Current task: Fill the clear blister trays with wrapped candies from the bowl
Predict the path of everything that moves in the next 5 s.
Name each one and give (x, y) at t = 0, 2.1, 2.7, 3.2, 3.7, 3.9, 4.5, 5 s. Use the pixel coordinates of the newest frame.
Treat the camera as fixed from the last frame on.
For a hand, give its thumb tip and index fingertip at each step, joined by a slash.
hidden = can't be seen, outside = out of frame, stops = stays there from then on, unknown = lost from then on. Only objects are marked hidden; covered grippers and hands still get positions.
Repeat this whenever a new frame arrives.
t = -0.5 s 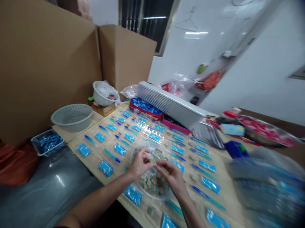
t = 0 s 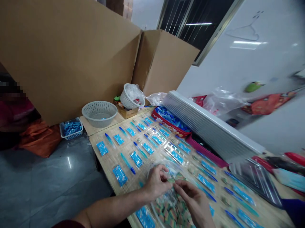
green and tan wrapped candy: hidden hidden (150, 158) (129, 148) (129, 149) (126, 148) stops
right hand: (174, 185)/(174, 184) (172, 204)/(169, 204) (151, 160)/(148, 160) (132, 146)/(129, 146) (131, 146)/(128, 147) (144, 147)/(140, 147) (162, 192)/(162, 190) (169, 205)/(165, 200)

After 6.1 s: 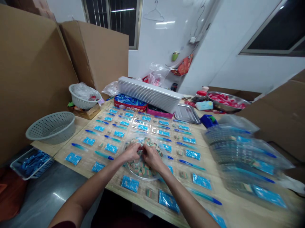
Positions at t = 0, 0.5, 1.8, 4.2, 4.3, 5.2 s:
green and tan wrapped candy: hidden hidden (143, 152) (95, 125) (93, 125) hidden
left hand: (137, 155)/(142, 152) (138, 155)/(141, 154) (143, 156)/(142, 146) unknown
right hand: (146, 155)/(142, 152) (146, 154)/(142, 153) (144, 158)/(139, 154) (95, 125)/(95, 126) (94, 125)/(93, 126) (148, 165)/(142, 163)

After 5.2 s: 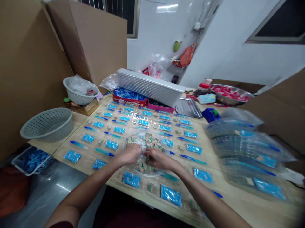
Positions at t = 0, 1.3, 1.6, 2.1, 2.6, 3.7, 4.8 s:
left hand: (136, 157)/(141, 157) (141, 150)/(142, 148) (146, 150)/(143, 147) (143, 145)/(140, 145) (140, 148)/(144, 147) (138, 150)/(141, 147) (144, 148)/(139, 146)
right hand: (149, 162)/(143, 159) (148, 152)/(147, 151) (146, 150)/(148, 152) (148, 149)/(148, 151) (149, 148)/(144, 146) (148, 150)/(143, 148) (147, 143)/(149, 142)

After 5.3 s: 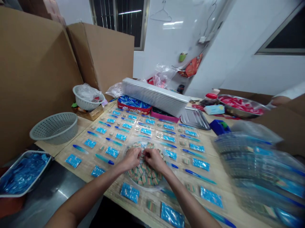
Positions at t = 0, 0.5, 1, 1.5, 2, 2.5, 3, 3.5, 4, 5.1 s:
green and tan wrapped candy: hidden hidden hidden hidden (142, 158) (136, 153) (85, 136) (79, 138) (77, 138) (79, 141)
left hand: (136, 158)/(141, 157) (137, 157)/(142, 156) (140, 157)/(142, 156) (143, 158)/(144, 149) (142, 158)/(141, 149) (144, 153)/(138, 147) (89, 153)/(91, 152) (75, 157)/(77, 158) (76, 157)/(78, 159) (135, 165)/(139, 165)
right hand: (148, 157)/(143, 158) (146, 159)/(143, 158) (147, 158)/(144, 156) (145, 161)/(138, 152) (144, 160)/(142, 154) (139, 154)/(142, 154) (90, 136)/(91, 135) (84, 138)/(84, 137) (84, 137)/(83, 139) (146, 167)/(143, 163)

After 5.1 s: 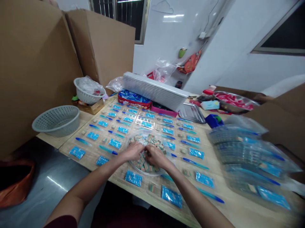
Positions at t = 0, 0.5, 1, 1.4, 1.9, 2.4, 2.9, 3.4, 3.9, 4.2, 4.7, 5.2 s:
green and tan wrapped candy: hidden hidden hidden hidden hidden hidden hidden hidden (147, 149) (145, 146) (116, 137) (70, 144)
left hand: (138, 155)/(142, 154) (139, 150)/(142, 151) (141, 147)/(145, 148) (143, 152)/(145, 149) (142, 151)/(145, 150) unknown
right hand: (148, 156)/(145, 153) (149, 160)/(143, 158) (151, 153)/(146, 151) (151, 152)/(148, 149) (148, 147)/(148, 149) (148, 151)/(147, 143) (150, 150)/(146, 143) (146, 156)/(144, 152) (147, 156)/(146, 148) (147, 148)/(148, 147) (113, 137)/(118, 136) (68, 143)/(70, 143)

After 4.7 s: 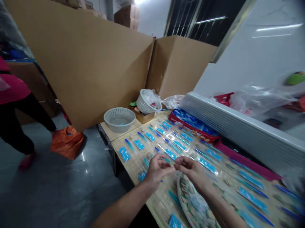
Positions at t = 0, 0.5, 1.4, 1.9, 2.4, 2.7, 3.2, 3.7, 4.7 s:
green and tan wrapped candy: (175, 165) (120, 142) (118, 145) stops
left hand: (175, 169)/(166, 159) (104, 145)/(105, 146) (107, 142)/(108, 142) (107, 143)/(108, 143) (108, 143)/(109, 143) (111, 142)/(113, 143) (112, 140)/(116, 142) (182, 166)/(182, 169) (216, 205)/(217, 196)
right hand: (172, 164)/(175, 165) (120, 141)/(121, 142) (121, 144)/(119, 144) (122, 144)/(119, 146) (127, 151)/(121, 146) (125, 149)/(121, 145) (123, 153)/(120, 147) (209, 202)/(203, 199) (220, 202)/(219, 200)

